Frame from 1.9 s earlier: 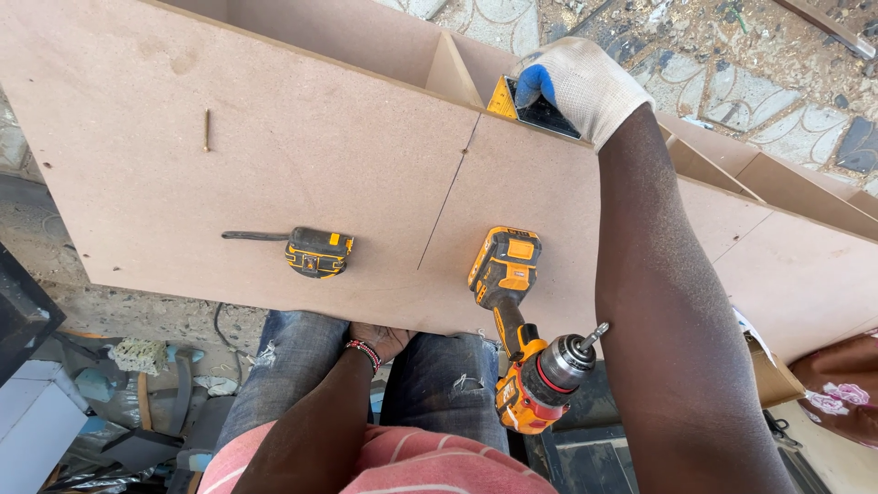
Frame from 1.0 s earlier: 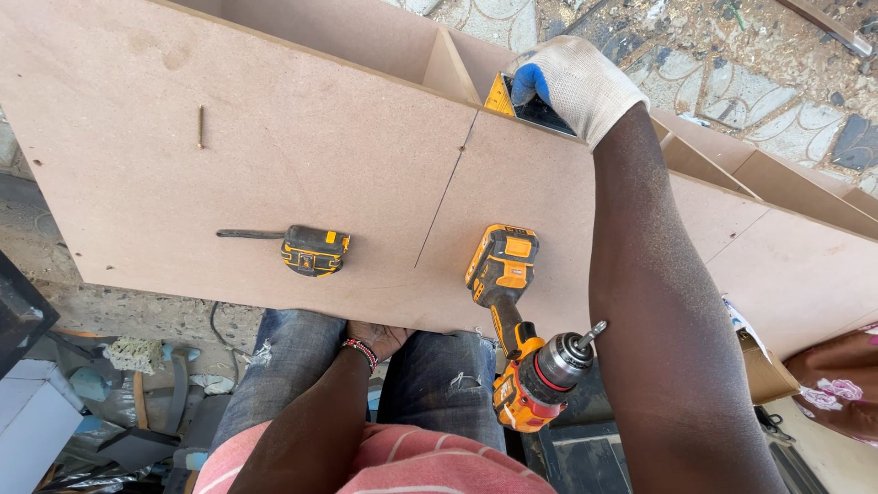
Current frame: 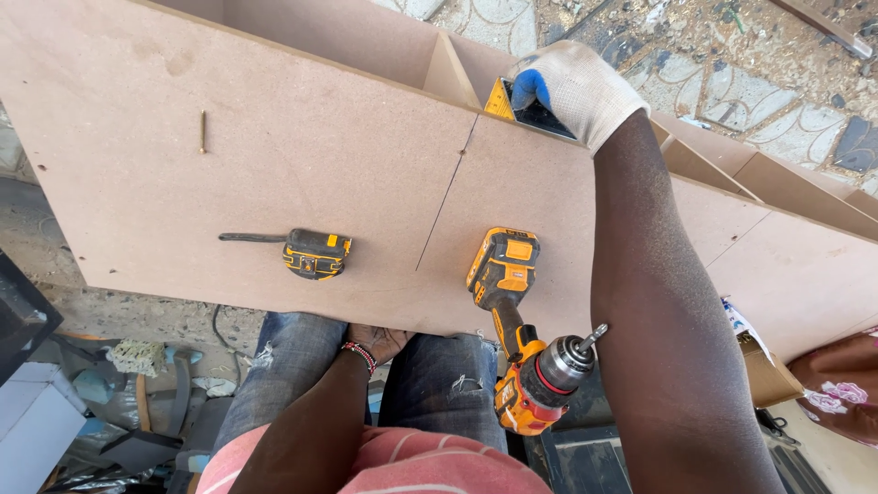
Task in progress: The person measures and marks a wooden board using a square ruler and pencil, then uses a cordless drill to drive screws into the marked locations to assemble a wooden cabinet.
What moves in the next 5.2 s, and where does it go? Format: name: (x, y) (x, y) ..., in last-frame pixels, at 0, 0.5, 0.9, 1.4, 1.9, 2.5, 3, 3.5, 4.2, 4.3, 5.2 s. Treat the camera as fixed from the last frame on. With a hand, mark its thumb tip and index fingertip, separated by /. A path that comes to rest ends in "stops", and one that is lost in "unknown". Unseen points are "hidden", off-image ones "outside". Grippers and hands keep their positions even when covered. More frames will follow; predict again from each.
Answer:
yellow square ruler: (505, 103) (505, 103) (507, 106) (505, 105) (580, 101) (660, 264) (617, 272) (611, 297) stops
orange cordless drill: (525, 351) (525, 351) (525, 351) (525, 351) (525, 351) (525, 351) (525, 351) (529, 373) (476, 388) (475, 390) (406, 404)
brass screw: (203, 132) (203, 132) (203, 132) (203, 132) (203, 132) (203, 132) (213, 131) (379, 232) (426, 272) (421, 266) (410, 276)
left hand: (365, 302)/(389, 306) (362, 304)/(385, 307) (364, 303)/(387, 307) (393, 298)/(414, 302) (390, 301)/(409, 305) (319, 253)/(316, 260) (210, 147)/(199, 154) (381, 238)/(383, 214) (422, 265)/(439, 259) (424, 267)/(441, 259) (418, 285)/(427, 277)
right hand: (536, 109)/(547, 82) (532, 101)/(551, 87) (535, 108)/(550, 89) (532, 108)/(546, 83) (631, 104)/(613, 83) (597, 347)/(610, 323) (549, 365)/(566, 344) (485, 321)/(505, 311) (457, 394)/(474, 378) (453, 394)/(469, 375) (417, 415)/(431, 367)

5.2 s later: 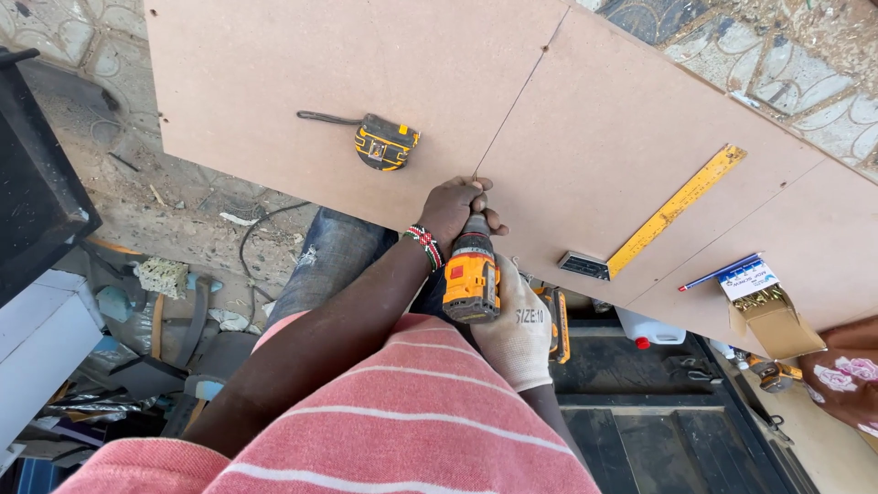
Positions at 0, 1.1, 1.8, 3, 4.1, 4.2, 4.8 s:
left hand: (483, 189)/(491, 185) (471, 206)/(485, 197) (466, 214)/(481, 206) stops
right hand: (477, 298)/(494, 256) (469, 308)/(483, 265) (462, 322)/(483, 273) (469, 323)/(487, 302) (467, 320)/(484, 301) (467, 320)/(484, 300) (469, 312)/(486, 297)

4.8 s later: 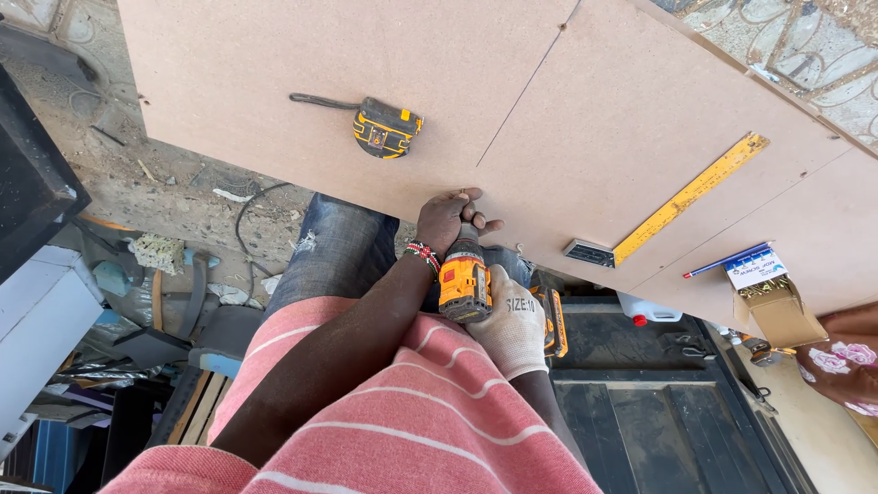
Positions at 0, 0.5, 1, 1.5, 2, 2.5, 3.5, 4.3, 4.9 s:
orange cordless drill: (464, 280) (463, 277) (477, 272) (480, 273) (512, 283) (508, 273) (519, 264) (469, 260) (472, 255)
left hand: (468, 195)/(482, 191) (467, 193)/(480, 191) (440, 230)/(447, 232) (431, 186)/(457, 189) (435, 178)/(459, 176) (424, 189)/(448, 184) (456, 192)/(476, 182) (460, 257)/(459, 240) (461, 244)/(476, 249)
right hand: (466, 305)/(483, 289) (465, 299)/(481, 277) (484, 295)/(496, 275) (475, 298)/(496, 258) (505, 306)/(507, 294) (497, 300)/(506, 306) (502, 291)/(508, 291) (481, 278)/(498, 273) (480, 270)/(497, 269)

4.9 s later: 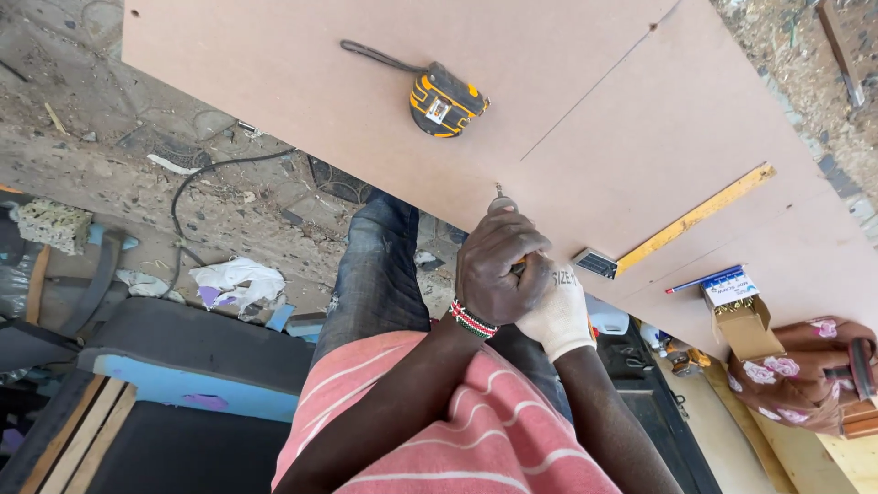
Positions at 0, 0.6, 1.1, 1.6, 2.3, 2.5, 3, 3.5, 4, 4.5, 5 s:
orange cordless drill: (516, 258) (514, 256) (515, 255) (509, 249) (766, 320) (795, 337) (769, 320) (733, 323) (737, 316) stops
black and yellow tape measure: (446, 102) (446, 102) (446, 102) (446, 102) (513, 230) (491, 213) (716, 6) (503, 210) (547, 176) (540, 184) (542, 242)
left hand: (534, 243)/(549, 250) (536, 238)/(548, 246) (532, 238)/(548, 247) (484, 143)/(480, 75) (541, 217)/(510, 227) (531, 208)/(497, 216) outside (527, 184)/(514, 191) (563, 193)/(536, 160) (552, 211)/(540, 164) (560, 255)/(547, 238)
right hand: (509, 275)/(520, 275) (510, 275)/(523, 277) (511, 266)/(522, 270) (513, 273)/(522, 255) (720, 310)/(758, 300) (772, 322)/(788, 318) (733, 301)/(771, 294) (699, 308)/(707, 302) (646, 312)/(653, 301) (625, 262)/(626, 274) (660, 345)/(655, 337)

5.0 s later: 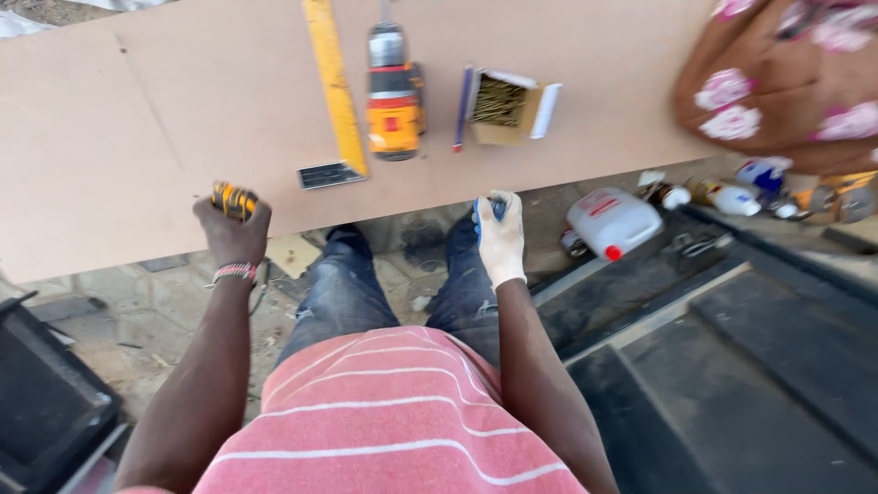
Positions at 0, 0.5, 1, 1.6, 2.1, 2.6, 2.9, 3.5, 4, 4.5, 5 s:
black and yellow tape measure: (235, 203) (450, 227) (555, 200) (644, 87) (677, 79) (677, 80) (670, 85) (690, 80) (632, 69) (569, 57) (569, 57)
brown floral bag: (782, 80) (782, 80) (805, 73) (824, 65) outside outside outside stops
left hand: (266, 201)/(229, 197) (474, 245)/(446, 207) (573, 230)/(561, 182) (666, 106)/(637, 83) (707, 93)/(663, 72) (710, 94)/(662, 71) (699, 103)/(654, 77) (712, 82)/(670, 82) (622, 67)/(583, 31) (493, 117)/(492, 115) (500, 104)/(494, 111)
right hand: (484, 198)/(493, 196) (770, 155)/(778, 179) (843, 125)/outside outside outside outside outside (820, 65)/(818, 48) (655, 23)/(643, 15) (538, 104)/(529, 96) (556, 90)/(530, 73)

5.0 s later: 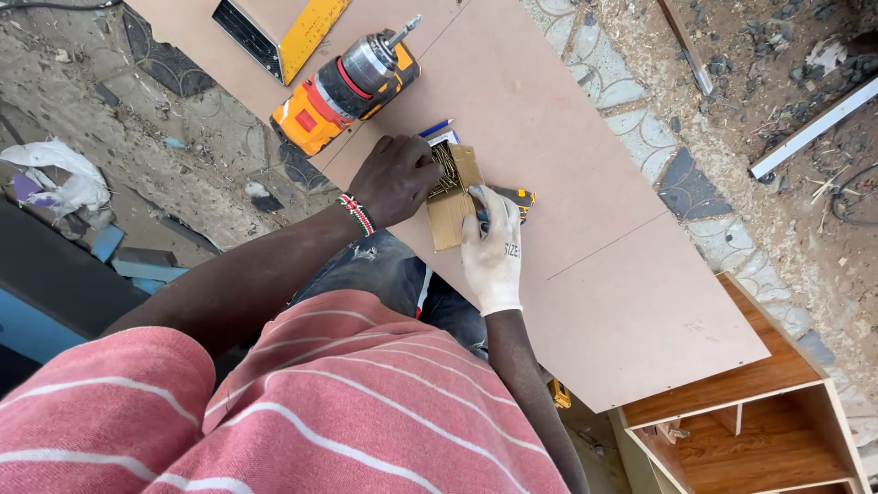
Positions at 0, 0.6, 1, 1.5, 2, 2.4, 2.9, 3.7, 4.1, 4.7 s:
orange cordless drill: (340, 95) (340, 95) (340, 95) (334, 74) (574, 263) (601, 365) (605, 367) (585, 311) (606, 291) (589, 298)
cardboard box of screws: (450, 189) (435, 173) stops
brass screw: hidden hidden hidden (316, 178) (494, 215) (636, 245) (654, 287) (638, 244) (657, 218) (638, 225)
left hand: (439, 175)/(431, 174) (440, 168)/(435, 163) (403, 160)/(400, 150) (305, 175)/(305, 166) (518, 102)/(523, 97) (641, 247)/(644, 233) (668, 276)/(657, 280) (651, 244)/(656, 246) (659, 227)/(667, 225) (637, 233)/(647, 233)
right hand: (471, 222)/(473, 189) (490, 182)/(489, 165) (366, 150)/(375, 90) (320, 109)/(334, 57) (568, 279)/(558, 252) (580, 355)/(593, 358) (585, 364)/(602, 363) (581, 317)/(592, 309) (591, 302)/(601, 301) (570, 309)/(586, 301)

